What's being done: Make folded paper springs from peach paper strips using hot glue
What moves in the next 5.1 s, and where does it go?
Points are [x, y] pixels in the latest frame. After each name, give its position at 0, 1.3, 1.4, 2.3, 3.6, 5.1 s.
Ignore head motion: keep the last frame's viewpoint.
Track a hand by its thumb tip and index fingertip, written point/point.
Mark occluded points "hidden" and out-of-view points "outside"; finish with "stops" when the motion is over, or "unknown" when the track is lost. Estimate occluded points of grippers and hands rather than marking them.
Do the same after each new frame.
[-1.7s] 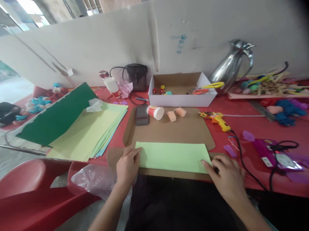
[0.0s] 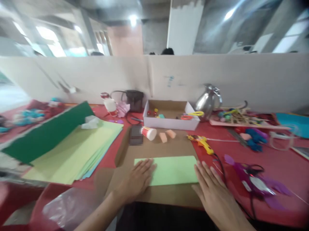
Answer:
folded light green paper sheet: [169, 170] [161, 169] stops
red and white paper cup: [149, 133] [152, 129] [153, 128] stops
left hand: [148, 178]/[155, 166] [151, 132]/[149, 124] [150, 131]/[151, 123] [128, 128]/[134, 122] [125, 128]/[130, 126] [124, 150]/[131, 142]
right hand: [191, 184]/[191, 165] [170, 192]/[164, 175] [170, 191]/[164, 174] [170, 191]/[164, 174] [169, 191]/[163, 175] [180, 190]/[176, 179]

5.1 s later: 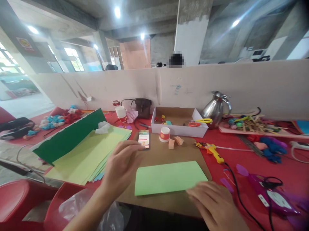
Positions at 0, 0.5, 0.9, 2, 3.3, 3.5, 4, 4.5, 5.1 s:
left hand: [138, 153]/[143, 147] [142, 158]/[145, 159] [142, 155]/[143, 149] [146, 155]/[146, 149] [148, 147]/[144, 141] [146, 152]/[144, 147] [145, 154]/[146, 150] stops
right hand: [192, 199]/[187, 187] [182, 194]/[177, 183] stops

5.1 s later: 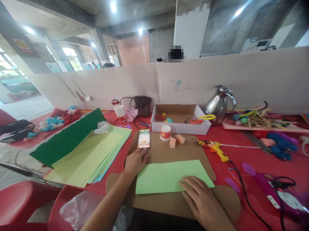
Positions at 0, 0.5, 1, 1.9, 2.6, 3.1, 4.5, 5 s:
folded light green paper sheet: [173, 177] [173, 177] [173, 177] [170, 178] [170, 176] [180, 169] [155, 134] [160, 138]
left hand: [147, 155]/[147, 149] [144, 154]/[143, 150] [149, 157]/[150, 159] [161, 197]/[168, 182] [159, 191]/[155, 168] [167, 183]/[168, 178] [158, 155]/[155, 154] [158, 158]/[158, 155]
right hand: [185, 194]/[179, 184] [185, 195]/[179, 184] [185, 194]/[179, 184] [199, 181]/[201, 175] [198, 168]/[202, 167] [211, 143]/[211, 143] [202, 114]/[201, 116] unknown

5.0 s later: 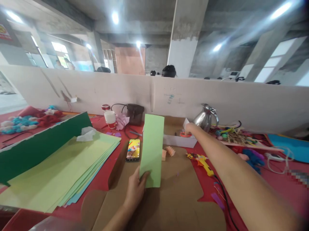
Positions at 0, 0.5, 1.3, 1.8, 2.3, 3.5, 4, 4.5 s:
folded light green paper sheet: [152, 150] [154, 150] [146, 138] [153, 149] [158, 150] [162, 159] [158, 178] [160, 182]
scissors with red and yellow handles: [193, 131] [199, 130] [200, 219] [195, 217] [197, 212] [209, 212] [208, 211] [195, 201]
left hand: [149, 173]/[149, 169] [150, 173]/[150, 168] [155, 159]/[149, 152] [156, 156]/[150, 148] [162, 157]/[155, 148] [166, 168]/[153, 151] [155, 195]/[144, 175] [136, 173]/[130, 165]

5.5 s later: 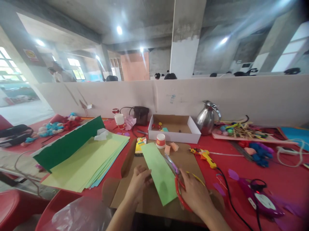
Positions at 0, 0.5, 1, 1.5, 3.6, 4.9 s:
folded light green paper sheet: [160, 171] [165, 177] [169, 178] [177, 181] [152, 169] [146, 159]
black smartphone: [140, 146] [140, 146] [140, 146] [142, 144] [116, 147] [116, 147]
scissors with red and yellow handles: [178, 173] [183, 181] [196, 174] [199, 173] [166, 160] [182, 205]
left hand: [150, 168]/[143, 164] [157, 179]/[152, 165] [163, 181]/[161, 163] [148, 153]/[136, 144] [152, 179]/[144, 169] [149, 168]/[146, 165]
right hand: [181, 183]/[179, 171] [185, 192]/[183, 177] [188, 184]/[188, 173] [189, 180]/[193, 167] [158, 163]/[158, 156] [195, 203]/[177, 210]

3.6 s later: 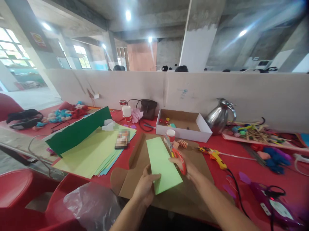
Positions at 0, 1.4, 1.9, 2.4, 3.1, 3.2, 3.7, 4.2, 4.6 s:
folded light green paper sheet: [162, 164] [155, 154] [157, 153] [157, 153] [156, 152] [155, 152] [156, 157] stops
scissors with red and yellow handles: [176, 156] [196, 203] [194, 199] [193, 195] [194, 200] [193, 199] [179, 182] [177, 177] [180, 178]
left hand: [162, 174]/[152, 162] [158, 163]/[154, 158] [160, 161]/[154, 154] [159, 161]/[153, 154] [157, 157]/[150, 151] [157, 158]/[151, 151] [155, 166]/[154, 161] [160, 163]/[158, 158] [159, 165]/[157, 160]
right hand: [169, 158]/[167, 151] [211, 203]/[189, 207] unknown

